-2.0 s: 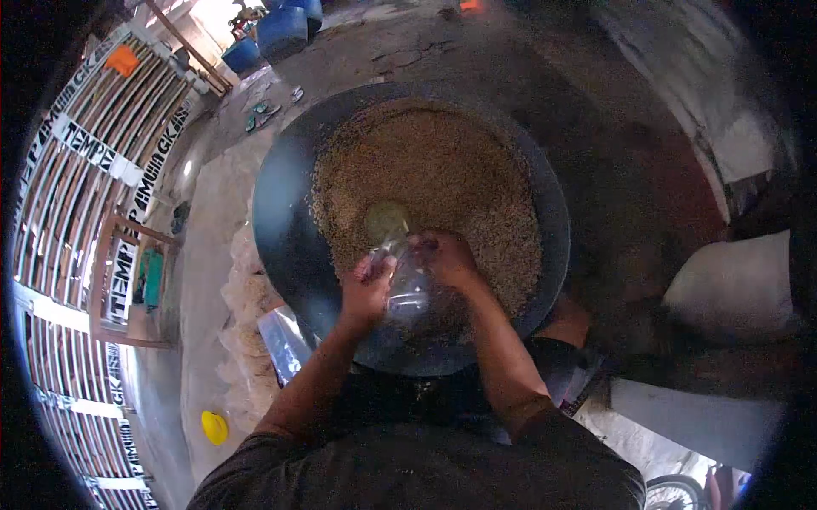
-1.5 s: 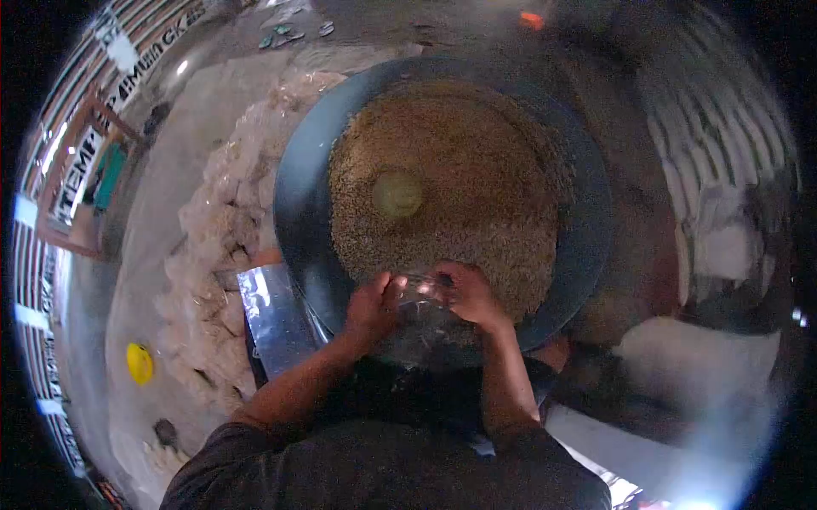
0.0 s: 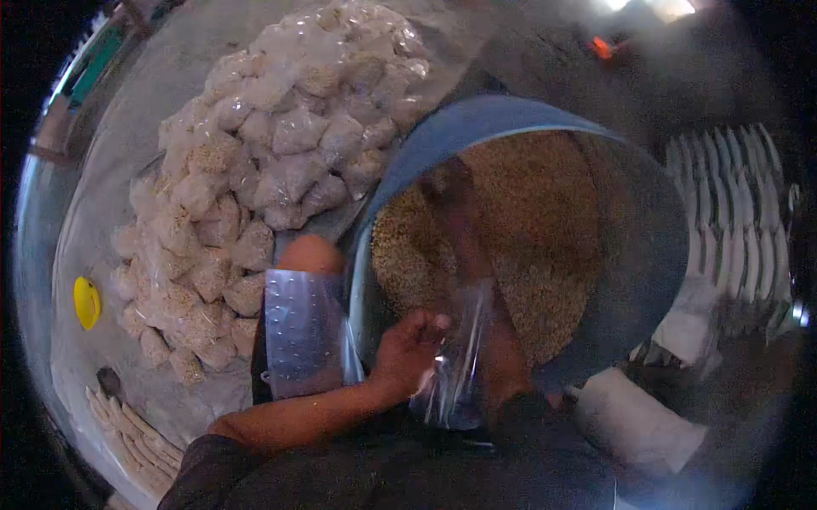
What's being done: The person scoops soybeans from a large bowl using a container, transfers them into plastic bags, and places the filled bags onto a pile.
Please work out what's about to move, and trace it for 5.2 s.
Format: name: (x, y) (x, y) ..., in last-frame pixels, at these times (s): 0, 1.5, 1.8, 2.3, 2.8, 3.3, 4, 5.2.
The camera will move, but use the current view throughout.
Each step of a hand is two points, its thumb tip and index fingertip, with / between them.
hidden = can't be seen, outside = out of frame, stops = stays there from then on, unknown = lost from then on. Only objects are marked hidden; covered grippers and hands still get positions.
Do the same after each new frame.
pale yellow scoop bowl: (437, 182) (472, 285) (459, 254) (466, 340) (509, 356) (510, 353) (446, 215) (446, 215)
clear plastic bag: (456, 357) (397, 365) (407, 391) (458, 401) (476, 348) (466, 335) (470, 317) (508, 317)
left hand: (439, 323)/(444, 332) (388, 337)/(380, 326) (400, 352)/(408, 341) (489, 379)/(499, 344) (501, 358)/(501, 352) (487, 347)/(489, 330) (479, 341)/(475, 333) (541, 301)/(534, 290)
right hand: (426, 189)/(437, 163) (526, 323)/(518, 319) (518, 304)/(500, 296) (539, 370)/(515, 359) (518, 338)/(509, 329) (504, 337)/(509, 323) (494, 320)/(497, 311) (528, 286)/(505, 269)

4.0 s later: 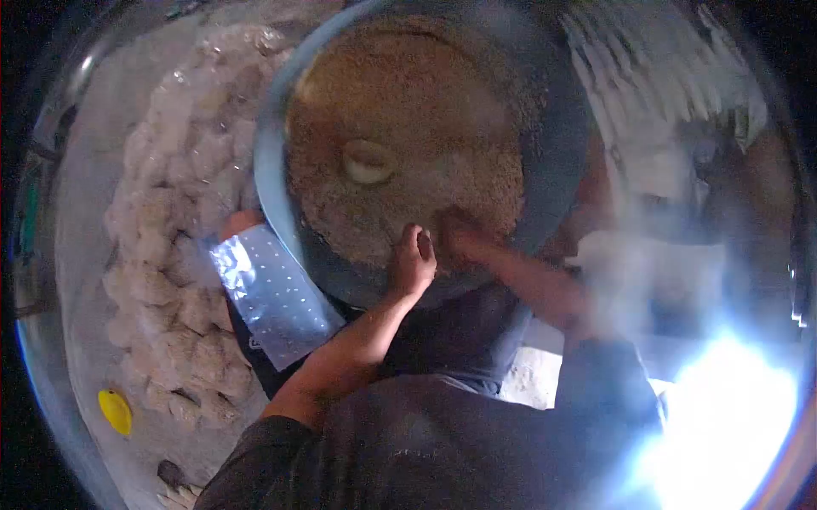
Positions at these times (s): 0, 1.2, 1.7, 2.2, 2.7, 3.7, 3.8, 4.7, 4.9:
pale yellow scoop bowl: (368, 161) (368, 161) (368, 161) (368, 161) (368, 161) (338, 134) (332, 132) (392, 217) (410, 213)
clear plastic bag: (415, 223) (427, 189) (257, 313) (179, 413) hidden hidden hidden hidden hidden
clear plastic bag: hidden hidden hidden hidden (409, 212) (377, 257) (371, 238) (256, 342) (258, 338)
left hand: (431, 237)/(424, 232) (433, 148)/(421, 143) (222, 314)/(195, 294) (176, 396)/(175, 398) (401, 182)/(382, 172) (357, 248)/(360, 262) (343, 249)/(354, 262) (214, 308)/(201, 304) (239, 299)/(210, 297)
right hand: (442, 218)/(443, 210) (441, 162)/(407, 153) (398, 232)/(371, 239) (413, 271)/(417, 263) (412, 185)/(404, 169) (344, 135)/(355, 122) (338, 130)/(350, 116) (414, 209)/(405, 210) (419, 217)/(429, 202)

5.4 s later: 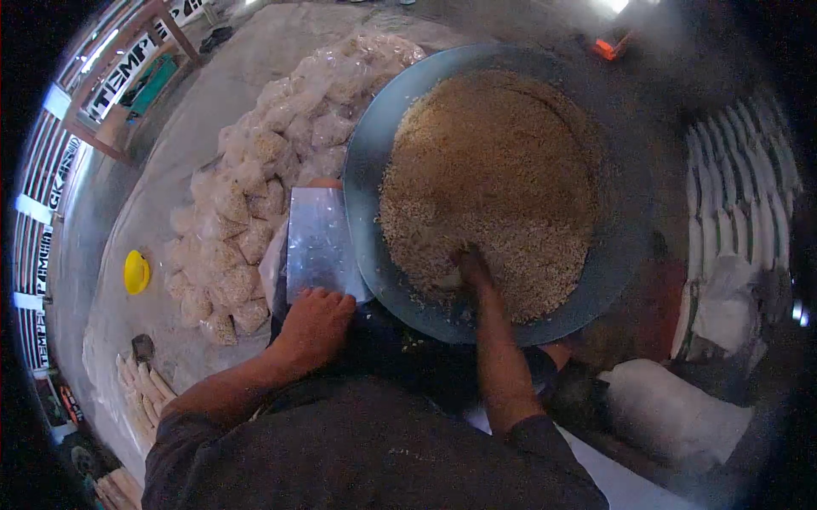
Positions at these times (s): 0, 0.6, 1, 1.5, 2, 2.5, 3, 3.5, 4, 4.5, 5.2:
pale yellow scoop bowl: (452, 272) (451, 231) (476, 243) (484, 228) (481, 235) (472, 235) (494, 283) (498, 306) (496, 299) (447, 191) (447, 191)
clear plastic bag: (283, 274) (351, 281) (359, 287) (351, 294) (415, 261) (400, 280) (436, 281) (434, 263) (447, 265) (457, 261) (482, 188)
left hand: (343, 320)/(341, 308) (358, 278)/(345, 282) (366, 249)/(359, 258) (374, 239)/(371, 239) (410, 258)/(408, 259) (398, 281)/(405, 272) (468, 277)/(479, 258) (487, 289)/(486, 277) (459, 278)/(464, 270) (455, 268)/(456, 267) (482, 165)/(484, 153)
right hand: (453, 250)/(467, 245) (496, 244)/(491, 236) (502, 250)/(510, 244) (524, 244)/(515, 241) (512, 238)/(500, 233) (509, 243)/(510, 239) (526, 264)/(494, 247) (493, 259)/(484, 261) (481, 258)/(491, 264) (476, 275)/(483, 266) (505, 191)/(509, 174)

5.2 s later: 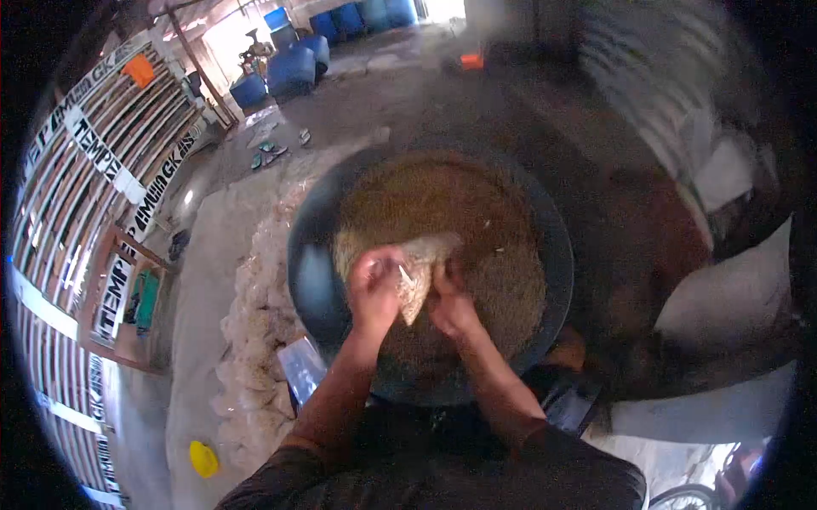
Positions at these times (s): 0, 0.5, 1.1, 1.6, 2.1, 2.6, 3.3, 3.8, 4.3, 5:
pale yellow scoop bowl: (422, 285) (422, 285) (422, 285) (422, 285) (422, 285) (422, 285) (405, 283) (397, 308) (463, 317) (509, 363)
clear plastic bag: (415, 277) (393, 303) (262, 463) hidden hidden hidden hidden hidden hidden hidden
clear plastic bag: hidden hidden hidden hidden (318, 358) (424, 351) (402, 362) (384, 378) (377, 373) (430, 358)
left hand: (398, 261)/(394, 251) (382, 285)/(371, 282) (260, 458)/(255, 456) (270, 385)/(254, 370) (342, 381)/(339, 362) (406, 345)/(422, 352) (389, 371)/(391, 370) (382, 368)/(385, 371) (364, 350)/(372, 352) (452, 338)/(458, 337)
right hand: (436, 265)/(437, 247) (412, 281)/(389, 288) (376, 330)/(381, 321) (406, 372)/(406, 357) (345, 383)/(344, 373) (419, 324)/(420, 313) (404, 277)/(414, 272) (389, 304)/(393, 302) (483, 318)/(485, 323) (501, 321)/(495, 328)

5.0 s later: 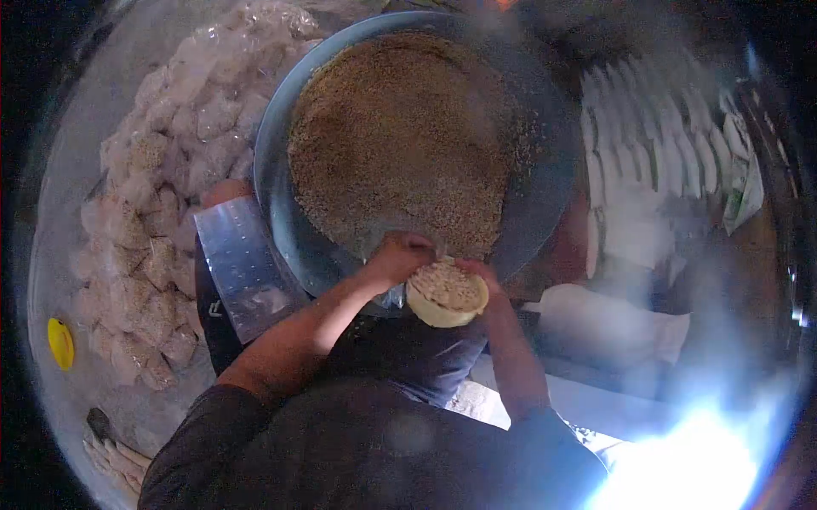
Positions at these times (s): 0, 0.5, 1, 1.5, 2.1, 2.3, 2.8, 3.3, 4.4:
pale yellow scoop bowl: (447, 293) (438, 274) (440, 258) (344, 131) stops
clear plastic bag: (393, 265) (393, 242) (391, 241) (397, 245) (434, 205) (412, 209) (136, 329) hidden hidden
left hand: (430, 255)/(434, 255) (407, 248)/(408, 241) (406, 257)/(408, 246) (382, 235)/(382, 232) (455, 178)/(447, 166) (414, 194)/(401, 165) (132, 341)/(127, 336) (159, 271)/(151, 259) (402, 205)/(394, 194)
right hand: (468, 254)/(450, 255) (437, 242)/(442, 242) (431, 230)/(441, 230) (418, 223)/(428, 209) (466, 191)/(426, 170) (446, 187)/(403, 178) (411, 246)/(409, 237) (404, 224)/(407, 219) (409, 224)/(412, 192)

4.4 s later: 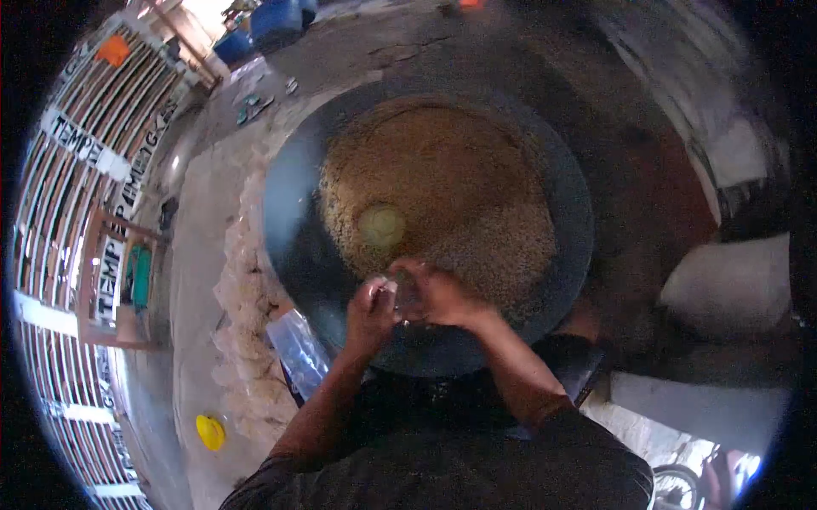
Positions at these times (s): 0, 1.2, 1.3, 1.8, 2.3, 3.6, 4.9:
pale yellow scoop bowl: (380, 226) (412, 213) (402, 229) (446, 262) (440, 291) (498, 300) hidden
clear plastic bag: (400, 301) (360, 322) (359, 317) (357, 293) (377, 331) (435, 314) (402, 267)
left hand: (394, 292)/(389, 283) (357, 313)/(368, 314) (353, 312)/(365, 312) (363, 302)/(371, 304) (415, 299)/(420, 288) (449, 318)/(453, 313) (392, 240)/(384, 233)
right hand: (394, 310)/(400, 276) (396, 216)/(407, 211) (386, 226)/(397, 222) (452, 263)/(462, 261) (449, 274)/(416, 276) (473, 289)/(483, 277) (428, 232)/(392, 234)

